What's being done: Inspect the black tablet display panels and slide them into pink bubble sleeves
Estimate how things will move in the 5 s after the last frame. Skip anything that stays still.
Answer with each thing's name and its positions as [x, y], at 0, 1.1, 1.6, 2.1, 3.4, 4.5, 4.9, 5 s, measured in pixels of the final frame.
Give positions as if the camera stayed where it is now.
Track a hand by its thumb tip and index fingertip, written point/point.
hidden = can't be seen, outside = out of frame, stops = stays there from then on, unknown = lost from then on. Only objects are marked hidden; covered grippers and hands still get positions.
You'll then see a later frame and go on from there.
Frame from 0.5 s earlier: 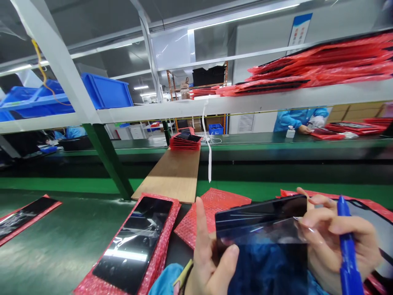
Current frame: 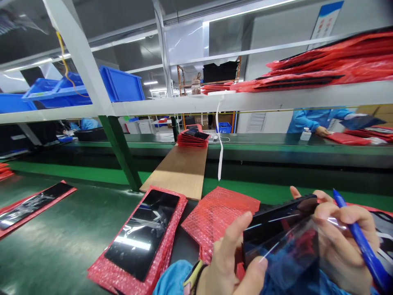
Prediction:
blue pen: [362, 242] [344, 232] [340, 225] [358, 239] [281, 222] [279, 229] stops
black tablet display panel: [282, 250] [271, 247] [275, 252] [273, 255] [250, 266] [223, 265] [166, 253] [146, 244]
pink bubble sleeve: [218, 215] [218, 215] [218, 215] [218, 215] [245, 271] [223, 268] [168, 257] [148, 248]
left hand: [258, 269]/[233, 212] [250, 243]/[245, 205] [230, 211]/[227, 183] [228, 204]/[225, 180] [206, 274]/[201, 253] [200, 250]/[201, 229] [152, 236]/[156, 218] [133, 235]/[139, 219]
right hand: [316, 216]/[343, 220] [297, 211]/[323, 213] [308, 208]/[327, 212] [306, 205]/[321, 208] [262, 205]/[259, 201] [265, 216]/[262, 212] [269, 217]/[266, 212] [268, 217]/[265, 213]

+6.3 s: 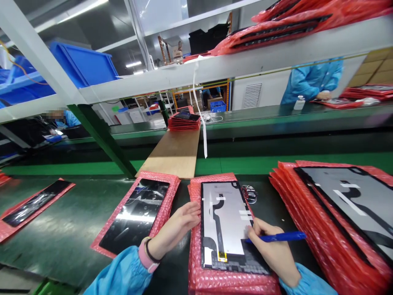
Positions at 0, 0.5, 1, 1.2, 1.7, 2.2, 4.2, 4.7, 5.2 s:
blue pen: [278, 238] [278, 227] [349, 245] [330, 234] [317, 227] [321, 216] [292, 239] [348, 245] [272, 218]
black tablet display panel: [230, 224] [231, 219] [227, 206] [229, 200] [226, 192] [221, 194] [222, 205] [255, 188] [207, 168]
left hand: [200, 216]/[201, 203] [216, 207]/[213, 198] [217, 198]/[214, 182] [210, 185]/[209, 174] [202, 179]/[201, 168] [199, 176]/[199, 167] [214, 208]/[222, 215] [181, 169]/[183, 176] [155, 174]/[162, 172]
right hand: [245, 226]/[262, 241] [249, 215]/[261, 232] [300, 199]/[282, 197] [283, 191]/[266, 181] [253, 191]/[252, 186] [258, 187]/[247, 180] [260, 215]/[247, 175] [310, 209]/[289, 172] [241, 198]/[254, 159]

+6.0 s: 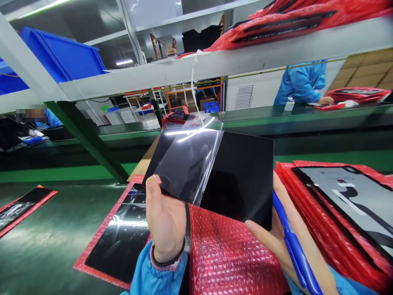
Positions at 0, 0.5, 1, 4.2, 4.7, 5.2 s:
blue pen: [295, 250] [337, 257] [352, 258] [305, 189] [308, 190] [312, 192]
black tablet display panel: [210, 174] [211, 192] [202, 199] [250, 222] [249, 231] [253, 231]
left hand: [151, 180]/[160, 177] [143, 175]/[146, 178] [145, 172]/[147, 178] [197, 211]/[201, 179] [201, 187]/[201, 170] [202, 183]/[202, 170]
right hand: [252, 217]/[274, 169] [262, 216]/[264, 200] [276, 210]/[290, 241] [282, 185]/[287, 179] unknown

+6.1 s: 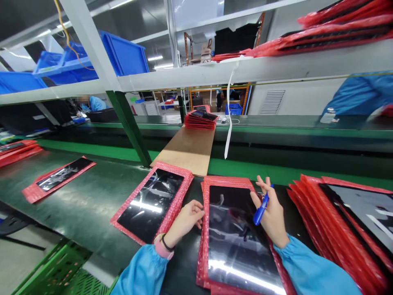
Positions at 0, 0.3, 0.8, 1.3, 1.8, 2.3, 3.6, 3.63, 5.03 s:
blue pen: [262, 209] [285, 206] [279, 203] [282, 206] [288, 213] [318, 251] [308, 251] [311, 251] [380, 243]
black tablet display panel: [239, 234] [240, 234] [240, 234] [228, 228] [165, 201] [149, 202] stops
pink bubble sleeve: [239, 235] [239, 235] [239, 235] [230, 228] [169, 202] [155, 204] stops
black tablet display panel: hidden hidden hidden [241, 224] [241, 224] [241, 224] [241, 222] [241, 222] [257, 218]
left hand: [209, 211]/[203, 209] [211, 214]/[204, 216] [215, 219]/[208, 225] [211, 202]/[211, 204] [159, 189]/[159, 181] [146, 186]/[146, 181] [232, 210]/[229, 202] [234, 210]/[231, 202] [232, 226]/[266, 222]
right hand: [252, 193]/[257, 186] [276, 192]/[278, 187] [267, 192]/[266, 189] [270, 194]/[270, 191] [278, 198]/[277, 193] [300, 218]/[285, 203] [266, 226]/[272, 240] [268, 226]/[273, 239] [360, 225]/[291, 199]

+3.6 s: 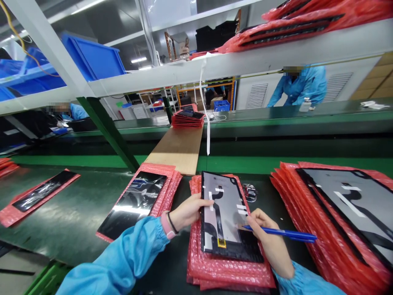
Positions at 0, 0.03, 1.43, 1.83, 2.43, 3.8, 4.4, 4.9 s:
blue pen: [282, 234] [284, 233] [321, 217] hidden hidden [339, 238] [288, 233] [272, 220]
black tablet display panel: [227, 215] [228, 215] [235, 209] [236, 193] [258, 188] [208, 185] [218, 205] [221, 205]
left hand: [215, 204]/[213, 197] [216, 204]/[214, 197] [208, 220]/[233, 212] [248, 252]/[259, 256] [185, 160]/[186, 161] [159, 156]/[161, 158] [169, 163]/[184, 167] [179, 177]/[190, 178]
right hand: [246, 216]/[253, 227] [247, 215]/[254, 227] [304, 203]/[257, 187] unknown

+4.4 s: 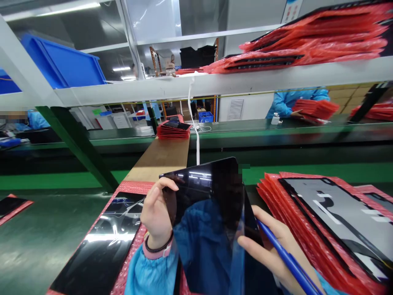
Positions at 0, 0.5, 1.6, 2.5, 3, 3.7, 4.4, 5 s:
blue pen: [292, 264] [274, 250] hidden [306, 206] [296, 202] [283, 199] [239, 206] [252, 203]
black tablet display panel: [212, 229] [215, 231] [250, 247] [249, 239] [252, 243] [252, 245] [218, 255] [215, 256]
left hand: [156, 188]/[174, 191] [168, 205]/[181, 205] [225, 252]/[189, 189] [194, 205]/[207, 182] [202, 197]/[204, 175] [200, 187]/[201, 169] [181, 243]/[180, 236] [195, 239]/[185, 239]
right hand: [235, 235]/[231, 217] [234, 252]/[254, 229] unknown

